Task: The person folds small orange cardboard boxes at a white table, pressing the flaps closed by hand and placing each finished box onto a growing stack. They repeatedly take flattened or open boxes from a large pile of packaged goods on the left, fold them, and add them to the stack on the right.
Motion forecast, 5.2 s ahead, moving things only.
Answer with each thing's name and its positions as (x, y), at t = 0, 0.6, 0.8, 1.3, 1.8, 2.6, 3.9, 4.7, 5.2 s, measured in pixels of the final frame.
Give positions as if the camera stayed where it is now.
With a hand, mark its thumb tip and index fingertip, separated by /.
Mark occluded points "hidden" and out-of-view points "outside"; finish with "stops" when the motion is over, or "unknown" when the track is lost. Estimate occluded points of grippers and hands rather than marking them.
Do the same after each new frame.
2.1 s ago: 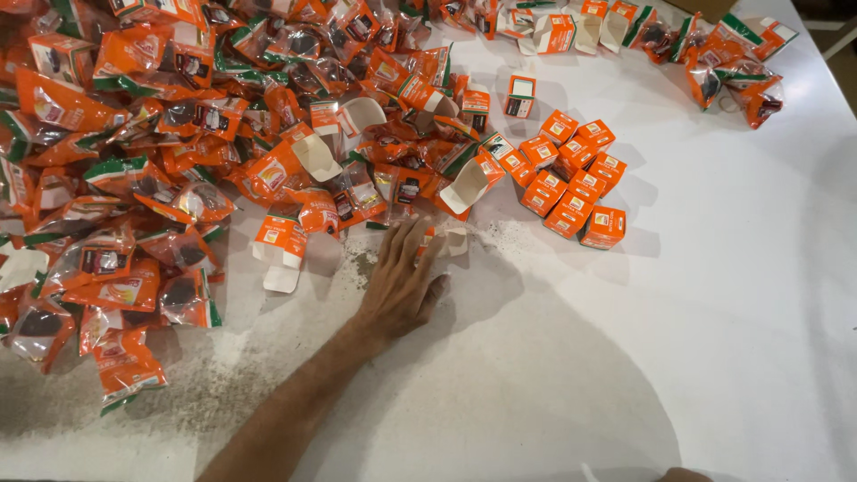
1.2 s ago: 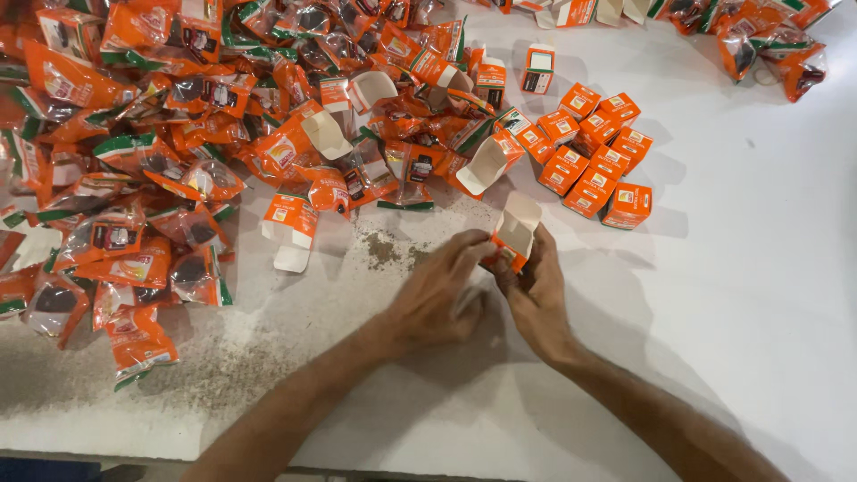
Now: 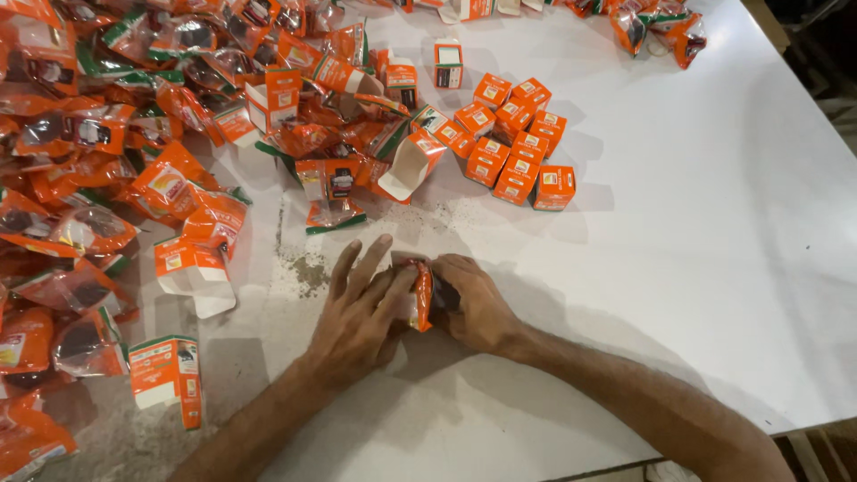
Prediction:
small orange cardboard box: (437, 292) (421, 289) (406, 287) (407, 290) (421, 287) (453, 220) (526, 173) stops
small orange cardboard box: (411, 165) (411, 165) (411, 165) (411, 165) (411, 165) (411, 165) (445, 295) (430, 289) (409, 283)
orange and clear plastic packet: (418, 295) (407, 282) (402, 283) hidden hidden hidden hidden hidden hidden
orange and clear plastic packet: (329, 191) (329, 191) (329, 191) (329, 191) (329, 191) (329, 191) (420, 311) (412, 285) hidden
left hand: (407, 315)/(413, 270) (407, 277)/(388, 253) (402, 274)/(396, 272) (403, 281)/(402, 275) (409, 306)/(407, 290) (406, 307)/(399, 280) (402, 327)/(412, 321) (421, 283)/(408, 257) (408, 286)/(409, 269)
right hand: (432, 314)/(424, 275) (425, 313)/(423, 256) (432, 314)/(423, 263) (426, 314)/(419, 287) (438, 316)/(440, 277) (441, 249)/(441, 196) (427, 321)/(425, 271) (436, 319)/(428, 270) (434, 319)/(417, 274)

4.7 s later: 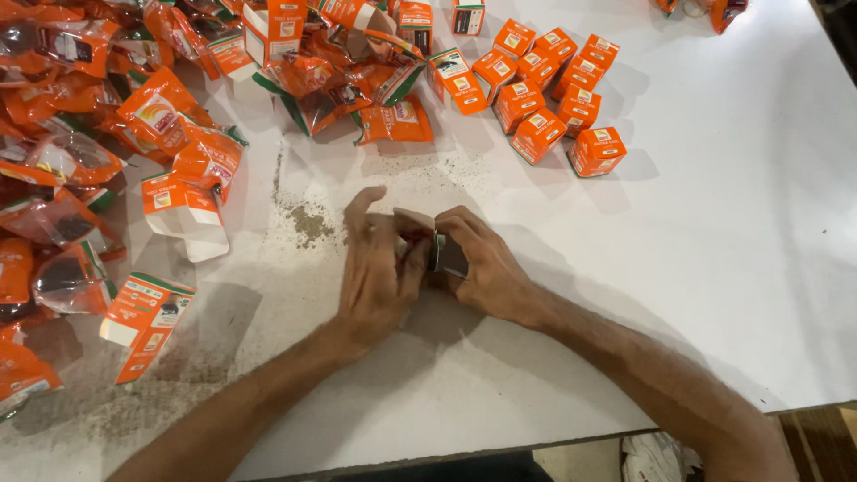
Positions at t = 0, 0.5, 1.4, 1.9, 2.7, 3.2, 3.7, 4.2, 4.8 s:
small orange cardboard box: (431, 248) (410, 240) (421, 249) (426, 247) (429, 249) (423, 245) (535, 181) stops
small orange cardboard box: (458, 80) (458, 80) (458, 80) (458, 80) (458, 80) (458, 80) (458, 80) (476, 90) (452, 197)
orange and clear plastic packet: (394, 120) (394, 120) (394, 120) (394, 120) (394, 120) (394, 120) (394, 120) (394, 120) (415, 131)
left hand: (424, 239)/(412, 212) (410, 242)/(412, 225) (420, 284)/(421, 241) (417, 265)/(412, 251) (416, 280)/(412, 260) (406, 266)/(411, 253) (454, 115)/(467, 83) (475, 107)/(485, 58) (401, 143)/(411, 106)
right hand: (436, 279)/(431, 228) (434, 278)/(420, 229) (442, 274)/(450, 232) (435, 275)/(447, 232) (430, 278)/(436, 230) (440, 264)/(424, 209) (463, 210)/(468, 165) (459, 201)/(509, 131) (444, 238)/(464, 161)

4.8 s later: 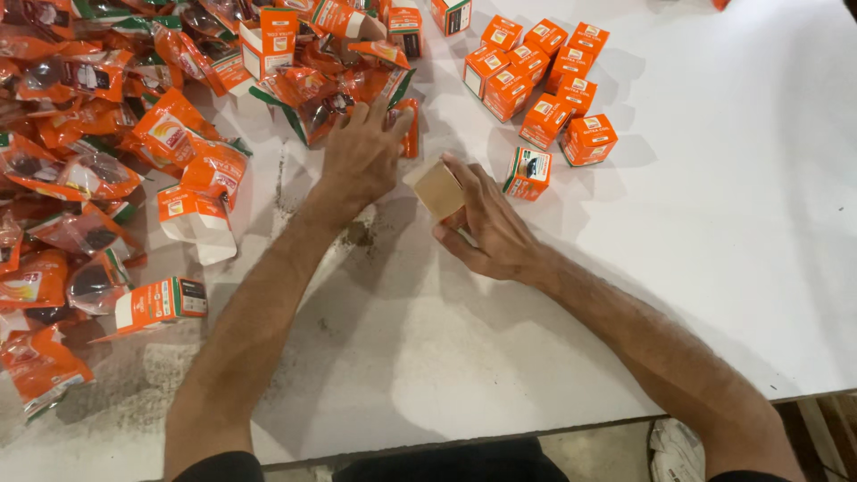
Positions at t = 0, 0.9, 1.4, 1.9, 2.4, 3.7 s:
small orange cardboard box: (442, 191) (434, 226) (434, 221) (421, 221) (415, 213) (432, 225)
orange and clear plastic packet: (402, 130) (373, 212) (418, 218) (414, 219) (401, 218) hidden
left hand: (395, 142)/(403, 106) (370, 227)/(368, 214) (426, 241)/(425, 217) (418, 212)/(420, 201) (408, 217)/(416, 206) (422, 249)/(423, 234)
right hand: (439, 232)/(452, 156) (434, 256)/(431, 211) (438, 256)/(437, 210) (438, 255)/(441, 190) (453, 251)/(431, 199) (439, 247)/(445, 203)

